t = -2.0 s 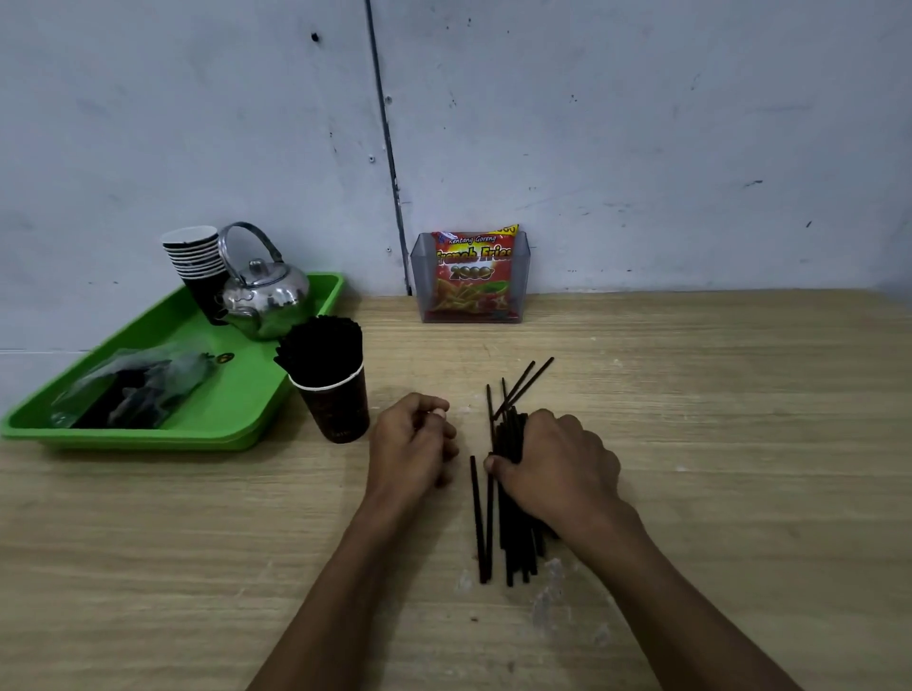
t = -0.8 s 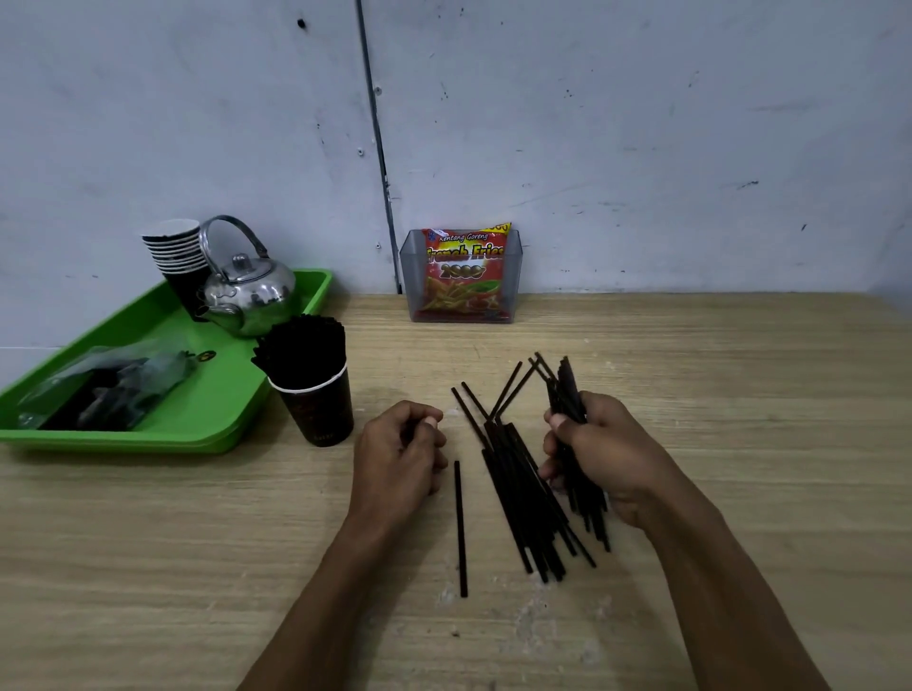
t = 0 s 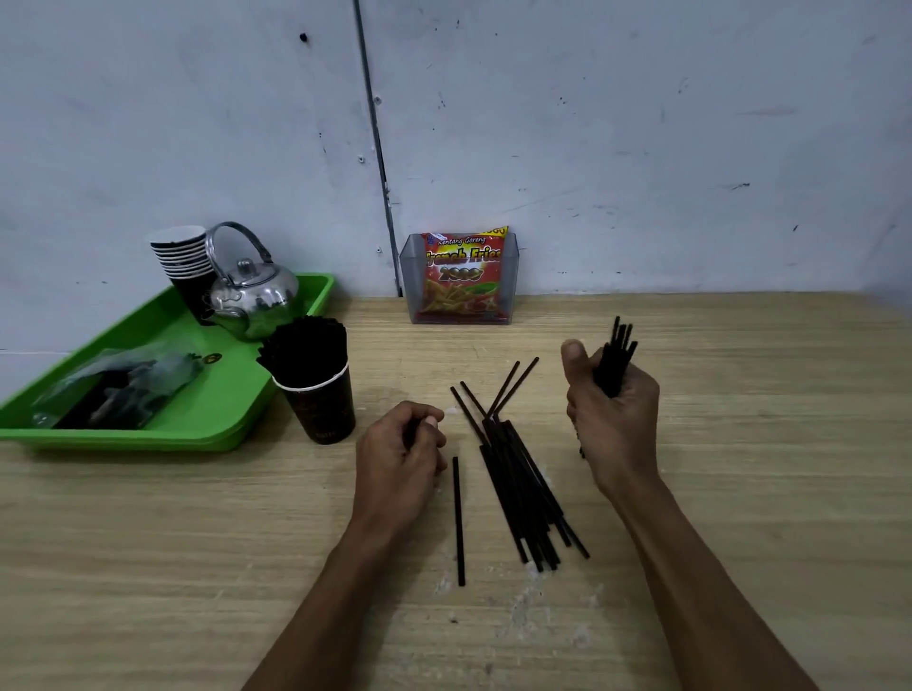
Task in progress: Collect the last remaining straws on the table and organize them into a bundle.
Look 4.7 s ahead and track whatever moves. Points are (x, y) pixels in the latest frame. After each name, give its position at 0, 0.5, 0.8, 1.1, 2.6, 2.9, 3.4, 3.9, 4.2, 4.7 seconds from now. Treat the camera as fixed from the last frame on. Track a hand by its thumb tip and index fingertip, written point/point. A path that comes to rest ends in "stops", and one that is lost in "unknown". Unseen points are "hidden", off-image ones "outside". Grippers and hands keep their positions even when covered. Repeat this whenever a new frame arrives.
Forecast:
thick bundle of black straws: (608, 379) (587, 396) (571, 407) (550, 419) (594, 415) (618, 359) (581, 388) (575, 384) (572, 382) (580, 394)
left hand: (425, 418)/(446, 415) (431, 419)/(443, 416) (454, 455)/(456, 465) (462, 450)/(483, 433) (412, 438)/(427, 430) (414, 438)/(430, 433) (436, 421)/(449, 415) (621, 387)/(616, 345) (622, 377)/(605, 297) (626, 408)/(607, 328)
right hand: (568, 341)/(592, 394) (554, 364)/(580, 416) (546, 409)/(558, 436) (521, 428)/(555, 441) (571, 389)/(558, 398) (587, 361)/(578, 349) (543, 393)/(555, 404) (546, 421)/(537, 399) (549, 383)/(535, 398) (559, 384)/(542, 372)

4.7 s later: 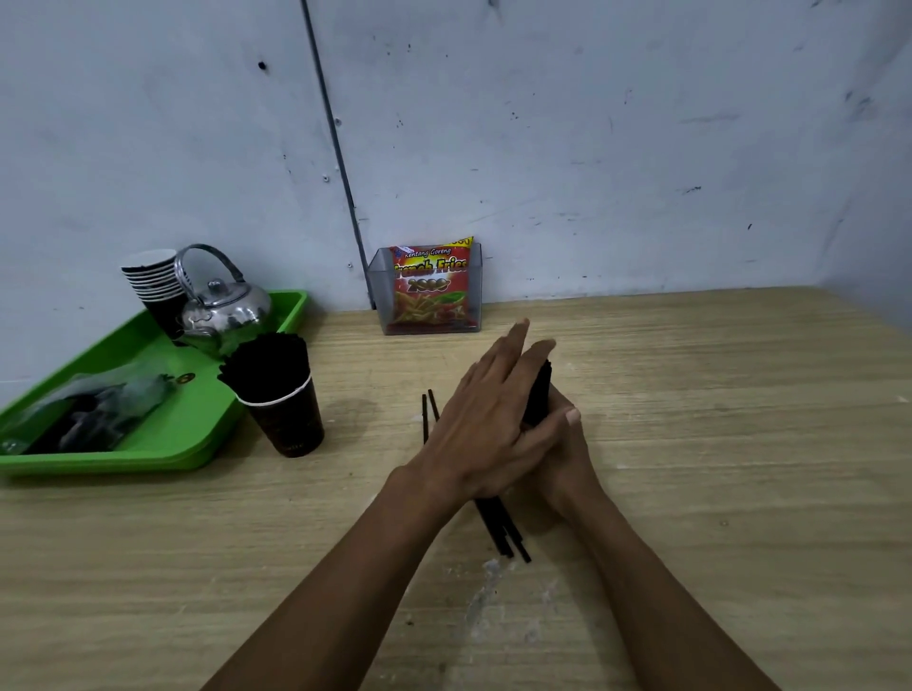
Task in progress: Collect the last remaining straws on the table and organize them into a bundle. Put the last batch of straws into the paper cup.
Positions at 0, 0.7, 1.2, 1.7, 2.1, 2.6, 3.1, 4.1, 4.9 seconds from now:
black paper cup of straws: (282, 407) (282, 407) (262, 403) (259, 406) (270, 404) (279, 402) stops
thick bundle of black straws: (539, 396) (535, 366) (353, 312) (312, 337) (292, 339) (287, 355) hidden hidden hidden
left hand: (572, 408)/(553, 331) (306, 390)/(296, 374) (304, 426)/(228, 363) (297, 413)/(264, 368) (302, 411)/(267, 374) (306, 415)/(266, 372) (305, 412)/(268, 375) (305, 414)/(270, 378) (304, 437)/(228, 375)
right hand: (511, 387)/(496, 376) (484, 348)/(498, 392) (283, 282)/(284, 292) (216, 331)/(254, 348) (207, 340)/(238, 339) (224, 264)/(235, 285) (193, 347)/(243, 335) (144, 319)/(199, 332) (303, 285)/(314, 320)

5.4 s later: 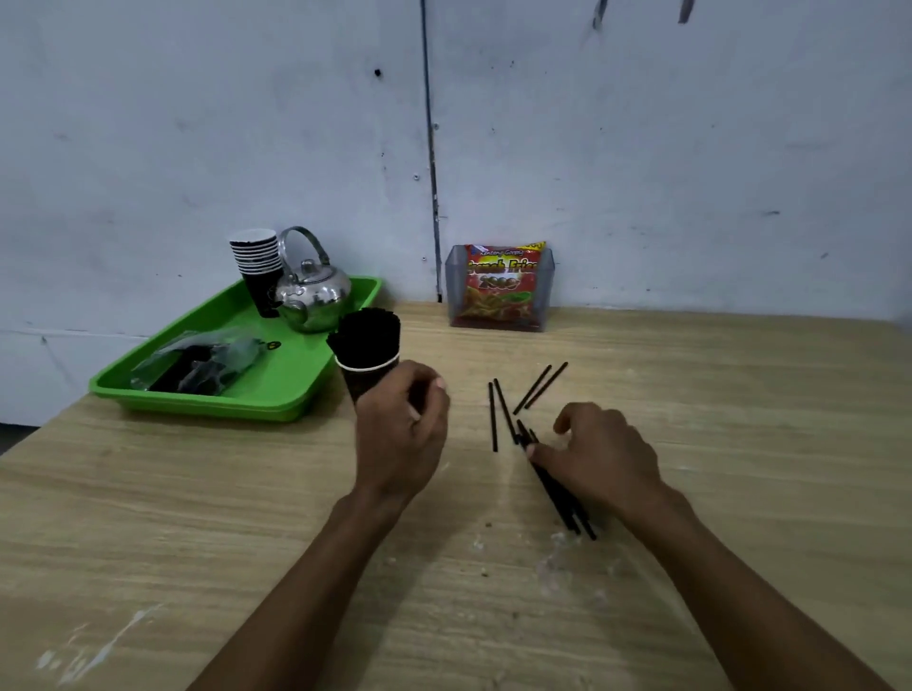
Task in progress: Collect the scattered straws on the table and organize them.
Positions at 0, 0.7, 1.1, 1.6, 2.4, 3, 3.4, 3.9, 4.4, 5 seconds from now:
thin bundle of black straws: (556, 487) (572, 438) (563, 425) (594, 441) (624, 409) (660, 428) (669, 417) (680, 403) (638, 385) (595, 378)
a few loose black straws: (499, 413) (513, 396) (503, 392) (545, 349) (558, 375) (561, 361) (650, 380) hidden hidden hidden
left hand: (434, 376)/(439, 383) (490, 402)/(489, 392) (483, 415)/(482, 403) (543, 367)/(527, 368) (534, 388)/(529, 373) (555, 373)/(553, 378) (642, 408)/(676, 413) (630, 387)/(608, 356) (607, 336)/(609, 320) (643, 360)/(664, 347)
right hand: (523, 444)/(557, 432) (591, 449)/(585, 439) (588, 468)/(583, 439) (616, 453)/(602, 440) (628, 438)/(636, 413) (642, 401)/(640, 405) (628, 370)/(612, 398) (674, 369)/(655, 386) (615, 386)/(602, 395) (617, 394)/(608, 360)

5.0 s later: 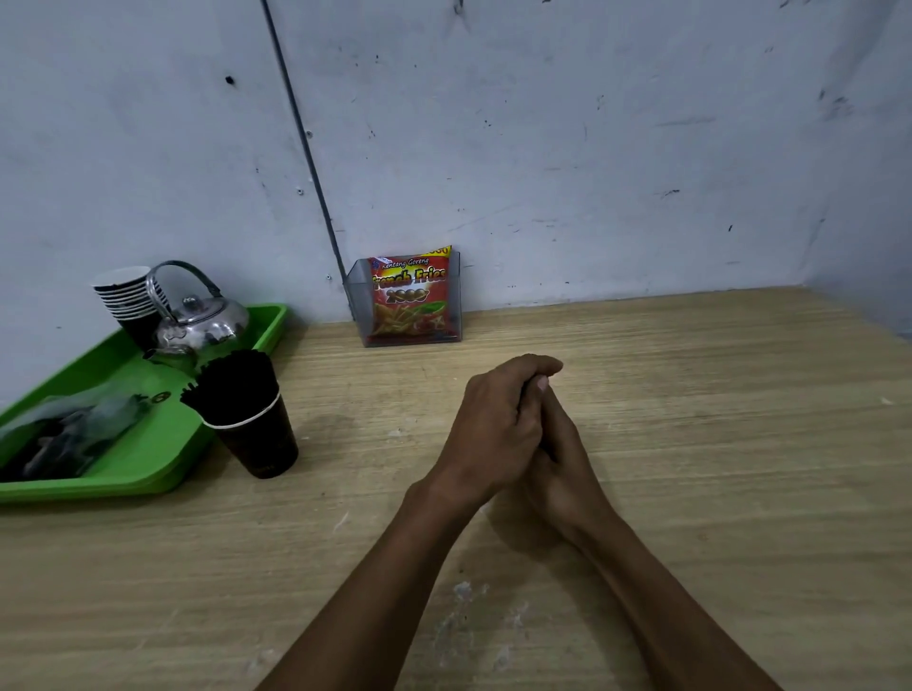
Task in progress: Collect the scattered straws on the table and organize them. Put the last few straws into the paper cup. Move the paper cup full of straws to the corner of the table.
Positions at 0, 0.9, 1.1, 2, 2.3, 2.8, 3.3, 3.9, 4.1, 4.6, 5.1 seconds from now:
thin bundle of black straws: (484, 404) (410, 404) (298, 359) (216, 327) (223, 347) hidden hidden hidden hidden hidden hidden
single black straw: hidden hidden hidden (306, 446) (306, 446) (306, 446) (306, 446) (306, 446) (309, 450) (297, 427) (116, 329)
left hand: (534, 375)/(557, 357) (228, 480)/(217, 480) (242, 474)/(210, 436) (276, 457)/(242, 405) (277, 447)/(250, 412) stops
right hand: (514, 415)/(502, 377) (385, 366)/(372, 418) (274, 314)/(251, 365) (174, 330)/(182, 366) (167, 328)/(171, 349) (208, 307)/(205, 348) (101, 360)/(200, 349) (285, 325)/(276, 340) (355, 431)/(341, 425) (362, 403)/(349, 412) (196, 276)/(192, 282)

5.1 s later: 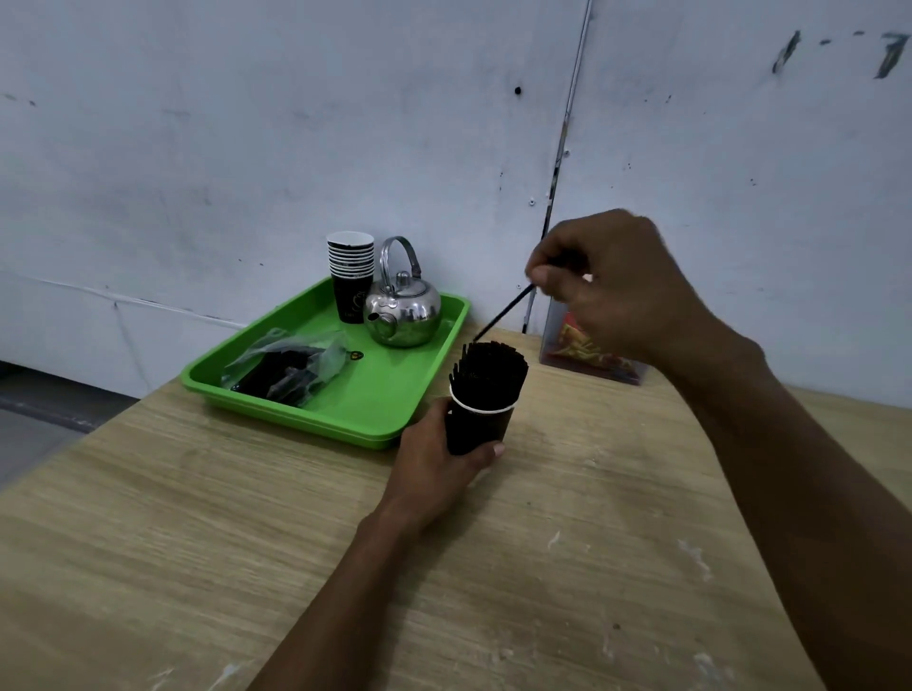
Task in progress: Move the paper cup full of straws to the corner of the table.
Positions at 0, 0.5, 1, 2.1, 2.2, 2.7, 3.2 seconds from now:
black paper cup of straws: (482, 409) (478, 410) (479, 413) (491, 424) (492, 420) (489, 380) (506, 318)
left hand: (500, 446)/(473, 401) (501, 444)/(475, 400) (499, 445)/(475, 402) (507, 472)/(453, 357) (511, 469)/(446, 361) (514, 415)/(477, 362) (528, 344)/(495, 318)
right hand: (532, 273)/(527, 278) (451, 324)/(461, 313) (431, 307)/(453, 309) (478, 437)/(501, 366) (480, 438)/(503, 365) (554, 426)/(568, 394) (611, 432)/(613, 403)

